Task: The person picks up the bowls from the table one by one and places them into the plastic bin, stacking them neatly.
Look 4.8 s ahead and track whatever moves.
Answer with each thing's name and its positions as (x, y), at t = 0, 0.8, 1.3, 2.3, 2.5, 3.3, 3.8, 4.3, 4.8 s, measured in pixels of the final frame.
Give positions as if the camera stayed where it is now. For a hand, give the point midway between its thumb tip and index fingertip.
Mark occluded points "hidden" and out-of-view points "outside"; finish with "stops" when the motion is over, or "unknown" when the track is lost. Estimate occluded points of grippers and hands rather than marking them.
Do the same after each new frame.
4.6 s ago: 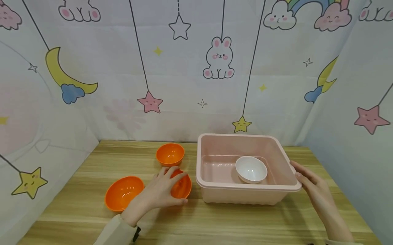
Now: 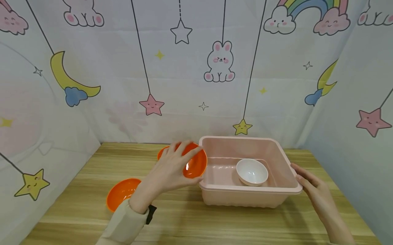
small orange bowl: (190, 161) (197, 158) (205, 156) (221, 152) (225, 151) (235, 150) (242, 149) (248, 149) (251, 152)
left hand: (199, 161) (207, 160) (213, 158) (229, 155) (232, 154) (241, 155) (248, 154) (254, 155) (258, 155)

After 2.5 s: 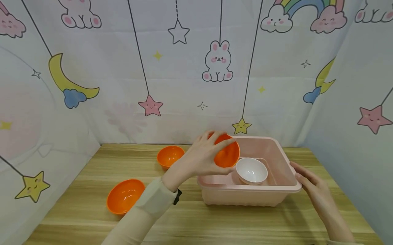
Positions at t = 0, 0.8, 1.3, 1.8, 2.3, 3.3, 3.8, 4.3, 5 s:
small orange bowl: (223, 150) (233, 149) (240, 148) (247, 149) (250, 151) (253, 154) (253, 157) (253, 161) (252, 165)
left hand: (231, 154) (240, 154) (246, 153) (252, 154) (257, 154) (261, 157) (261, 158) (262, 163) (261, 167)

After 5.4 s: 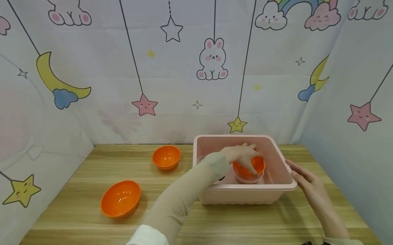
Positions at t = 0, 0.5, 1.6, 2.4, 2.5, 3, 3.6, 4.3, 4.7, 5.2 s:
left hand: (257, 166) (257, 167) (256, 169) (255, 170) (255, 170) (254, 169) (258, 165) (264, 165) (264, 163) (261, 160)

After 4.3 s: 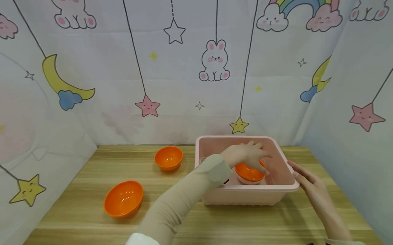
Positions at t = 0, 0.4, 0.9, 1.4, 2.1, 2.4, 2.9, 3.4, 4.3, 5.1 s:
left hand: (266, 165) (266, 163) (263, 160) (257, 163) (247, 160) (242, 157) (234, 154) (229, 150) (212, 144) (195, 142)

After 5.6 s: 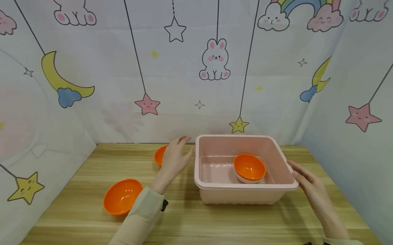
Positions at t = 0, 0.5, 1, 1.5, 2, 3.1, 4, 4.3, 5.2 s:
left hand: (189, 142) (184, 144) (180, 146) (179, 147) stops

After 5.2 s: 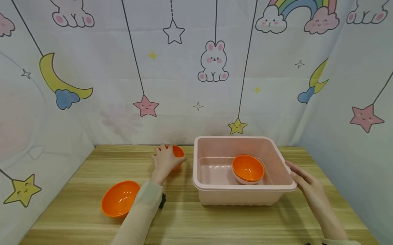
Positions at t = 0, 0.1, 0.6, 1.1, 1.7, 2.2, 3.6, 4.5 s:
small orange bowl: (170, 156) (170, 155) (171, 154) (172, 151) (173, 148) (174, 146) (188, 138) (197, 137)
left hand: (177, 151) (177, 151) (177, 149) (179, 147) (180, 145) (183, 142) (196, 135) (206, 135)

